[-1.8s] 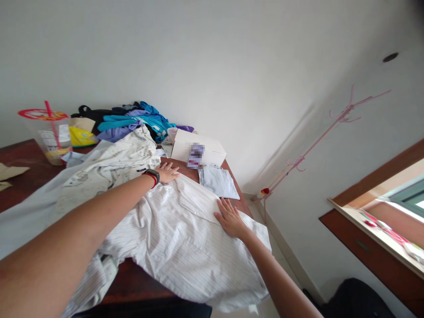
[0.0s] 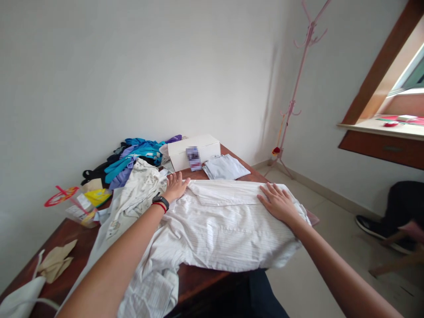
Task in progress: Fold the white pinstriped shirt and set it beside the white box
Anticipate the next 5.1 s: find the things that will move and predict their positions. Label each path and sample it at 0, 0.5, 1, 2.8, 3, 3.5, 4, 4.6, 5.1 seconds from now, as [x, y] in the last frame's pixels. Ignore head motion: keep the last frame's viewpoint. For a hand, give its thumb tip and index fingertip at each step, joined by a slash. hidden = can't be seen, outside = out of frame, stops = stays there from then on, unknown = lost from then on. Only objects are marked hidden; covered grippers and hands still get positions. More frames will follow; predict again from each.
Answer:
white pinstriped shirt: [224, 219] [226, 219] [225, 220] [224, 205] [224, 203] [225, 202] [225, 202] [222, 202] [215, 203]
left hand: [189, 179]/[180, 173] [202, 293]/[210, 241] [191, 258]/[201, 256] [171, 200]/[171, 192] [186, 197]/[190, 188] [185, 196]/[189, 190] [211, 230]/[214, 211] [188, 255]/[196, 236] [155, 253]/[165, 258]
right hand: [260, 196]/[261, 188] [262, 194]/[261, 188] [258, 238]/[250, 233] [292, 212]/[299, 221] [289, 206]/[295, 212] [291, 202]/[294, 207] [252, 227]/[247, 209] [263, 224]/[256, 207] [261, 224]/[254, 208]

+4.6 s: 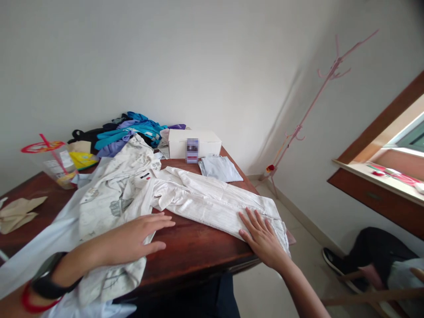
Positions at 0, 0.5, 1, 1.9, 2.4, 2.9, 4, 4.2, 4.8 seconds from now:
white pinstriped shirt: [208, 200] [202, 198] [199, 197] [194, 198] [195, 198] [198, 198] [207, 199] stops
left hand: [161, 241]/[174, 225] [128, 230]/[136, 238] [138, 179]/[133, 186] [185, 154]/[181, 144] [165, 197]/[166, 184] [162, 184]/[156, 190] [189, 208]/[197, 203] [186, 195]/[193, 196] [169, 174]/[183, 197]
right hand: [241, 231]/[239, 214] [240, 230]/[238, 214] [208, 225]/[202, 210] [206, 148]/[205, 149] [224, 138]/[224, 140] [245, 140]/[246, 142] [255, 145]/[259, 140] [260, 122]/[259, 119] [263, 110]/[262, 106]

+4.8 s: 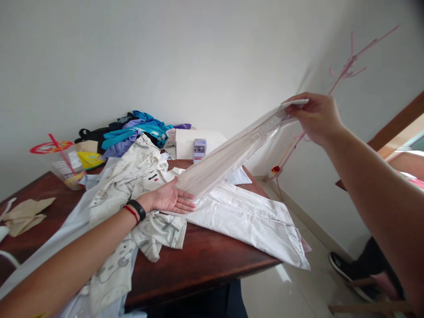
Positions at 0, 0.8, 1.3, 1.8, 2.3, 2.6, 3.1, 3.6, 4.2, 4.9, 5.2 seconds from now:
white pinstriped shirt: [217, 205] [229, 208] [227, 207] [225, 206] [222, 206] [223, 205] [222, 205] stops
left hand: [178, 176]/[192, 200] [180, 189]/[190, 201] [175, 196]/[189, 194] [180, 193]/[185, 189] [172, 196]/[177, 193] [172, 201]/[178, 197] [176, 204]/[174, 211] [174, 203]/[168, 210] [164, 196]/[172, 196] [166, 207]/[163, 209] unknown
right hand: [282, 111]/[282, 106] [400, 170]/[359, 155] [317, 255]/[307, 252] [303, 239]/[294, 231] [290, 237]/[300, 241] [301, 219]/[302, 224] [294, 226]/[293, 218] [288, 231]/[290, 222] [266, 253]/[254, 232] [275, 249]/[258, 235] [286, 251]/[267, 237]

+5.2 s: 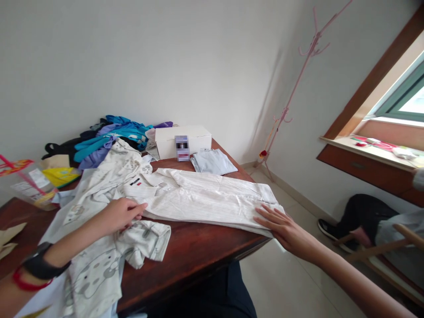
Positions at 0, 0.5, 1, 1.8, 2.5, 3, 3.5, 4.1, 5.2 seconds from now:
white pinstriped shirt: [207, 197] [208, 197] [210, 198] [202, 198] [202, 200] [199, 202] [201, 199] [203, 199] [188, 195]
right hand: [271, 228]/[253, 219] [275, 231]/[259, 220] [278, 239]/[263, 223] [235, 213]/[229, 202] [231, 209]/[229, 197] [234, 205]/[234, 195] [264, 195]/[264, 196] [263, 193]/[269, 199] unknown

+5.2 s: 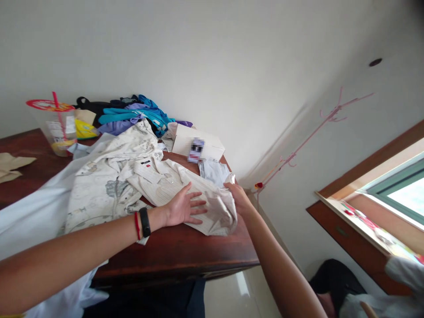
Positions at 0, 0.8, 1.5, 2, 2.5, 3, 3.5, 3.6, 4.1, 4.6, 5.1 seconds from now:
white pinstriped shirt: [192, 194] [186, 189] [193, 204] [203, 228] [198, 231] [199, 231] [197, 232] [197, 233] [196, 227] [203, 224] [194, 215]
left hand: [193, 182]/[203, 194] [199, 209]/[201, 190] [200, 230]/[211, 202] [197, 248]/[215, 224] [171, 247]/[177, 229] [176, 240]/[180, 244] [185, 232]/[186, 230] [183, 231]/[186, 232] [193, 236]/[183, 237] [194, 218]/[187, 212] [180, 195]/[177, 190]

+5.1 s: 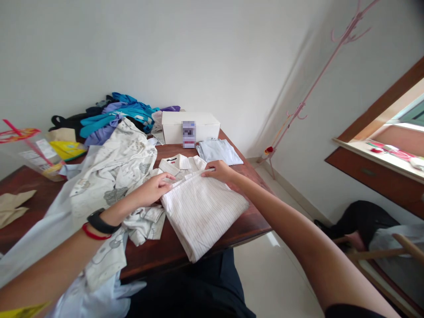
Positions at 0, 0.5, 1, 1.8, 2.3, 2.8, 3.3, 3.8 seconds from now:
white pinstriped shirt: [200, 201] [197, 204] [201, 208] [202, 209] [201, 211] stops
left hand: [178, 188]/[176, 182] [173, 203]/[182, 188] [176, 200]/[178, 188] [181, 228]/[201, 216] [164, 258]/[192, 236] [171, 258]/[201, 239] [191, 270]/[191, 271] [218, 219]/[213, 196]
right hand: [202, 175]/[206, 176] [208, 177]/[211, 175] [219, 179]/[219, 185] [225, 185]/[222, 185] [238, 210]/[236, 198] [240, 213]/[235, 205] [236, 205]/[230, 202] [203, 217]/[192, 198]

